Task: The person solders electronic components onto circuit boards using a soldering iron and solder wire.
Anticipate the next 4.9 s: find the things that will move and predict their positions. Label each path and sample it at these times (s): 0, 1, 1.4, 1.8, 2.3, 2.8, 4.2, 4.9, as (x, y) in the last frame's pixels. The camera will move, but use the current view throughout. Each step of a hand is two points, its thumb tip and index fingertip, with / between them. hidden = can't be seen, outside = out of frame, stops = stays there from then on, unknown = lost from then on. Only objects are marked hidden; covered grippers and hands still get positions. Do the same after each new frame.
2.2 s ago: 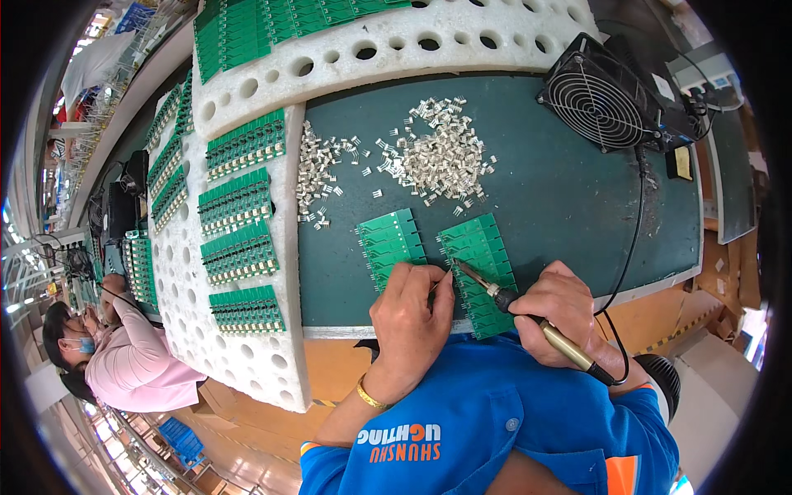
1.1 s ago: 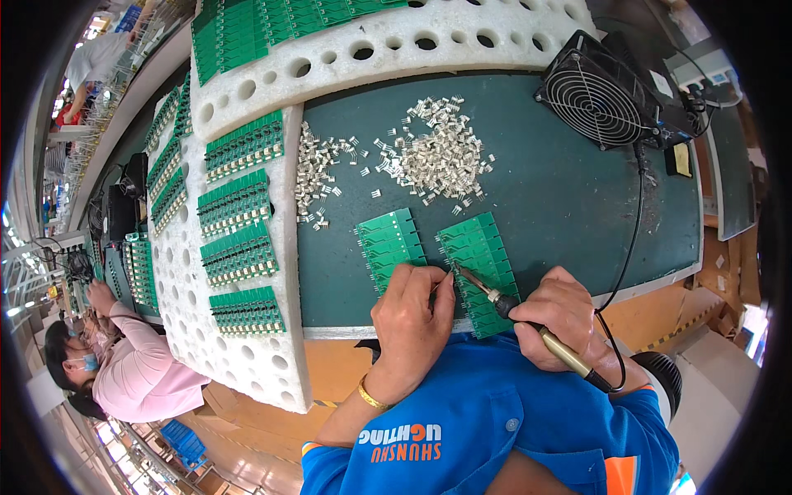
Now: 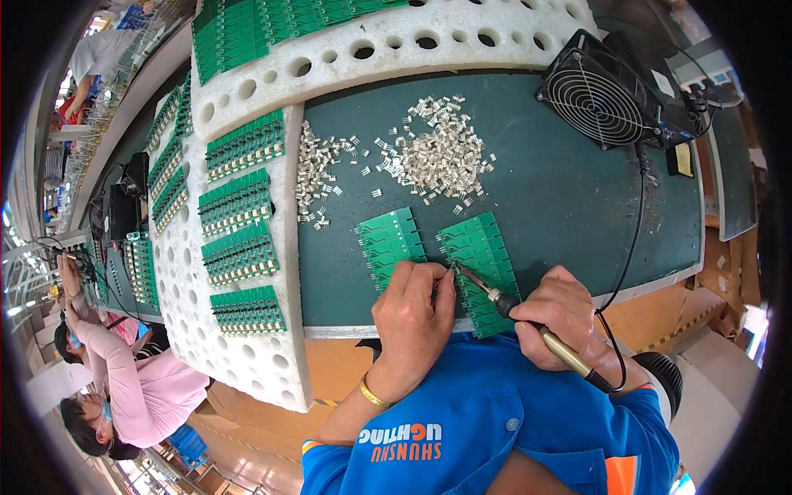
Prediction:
soldering iron with gold handle: (544, 333) (543, 328) (558, 325) (553, 328) (541, 331) (541, 333) (563, 328) (558, 332)
thin solder wire: (452, 269) (441, 271) (421, 277) (424, 284) (434, 286) (441, 278) (428, 297) (441, 288)
left hand: (447, 273)/(441, 274) (436, 276)/(428, 279) (419, 283)/(411, 288) (417, 293)/(411, 295) (430, 292)/(420, 294) (445, 297)/(435, 275) (414, 309)/(415, 306) (432, 300)/(428, 302)
right hand: (515, 317)/(516, 312) (514, 311)/(514, 308) (528, 309)/(530, 305) (523, 313)/(526, 310) (510, 317)/(512, 311) (512, 317)/(515, 311) (527, 333)/(535, 308) (524, 325)/(532, 313)

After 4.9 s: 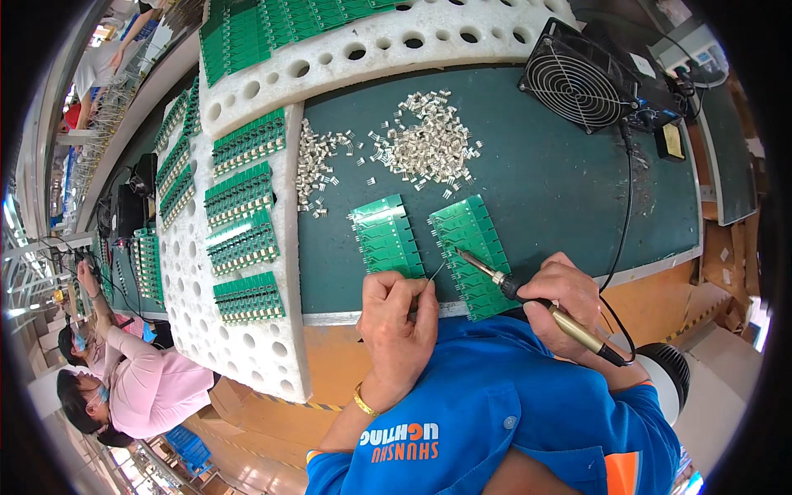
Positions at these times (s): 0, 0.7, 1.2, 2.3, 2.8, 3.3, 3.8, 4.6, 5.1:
soldering iron with gold handle: (553, 311) (545, 309) (544, 311) (541, 313) (539, 319) (540, 323) stops
right hand: (519, 306)/(525, 291) (511, 303)/(516, 290) (508, 303)/(514, 291) (508, 303)/(513, 295) (509, 307)/(511, 300) (509, 312)/(511, 305) stops

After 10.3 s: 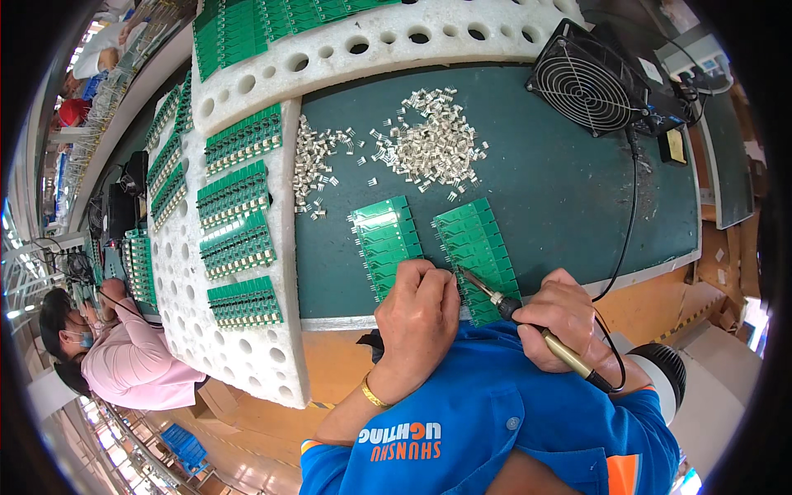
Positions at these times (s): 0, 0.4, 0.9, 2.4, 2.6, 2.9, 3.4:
thin solder wire: (455, 275) (451, 275) (426, 280) (451, 279) (451, 279) (451, 279) hidden
left hand: (450, 279)/(446, 279) (447, 280)/(442, 279) (423, 288)/(419, 284) (442, 285)/(438, 288) unknown

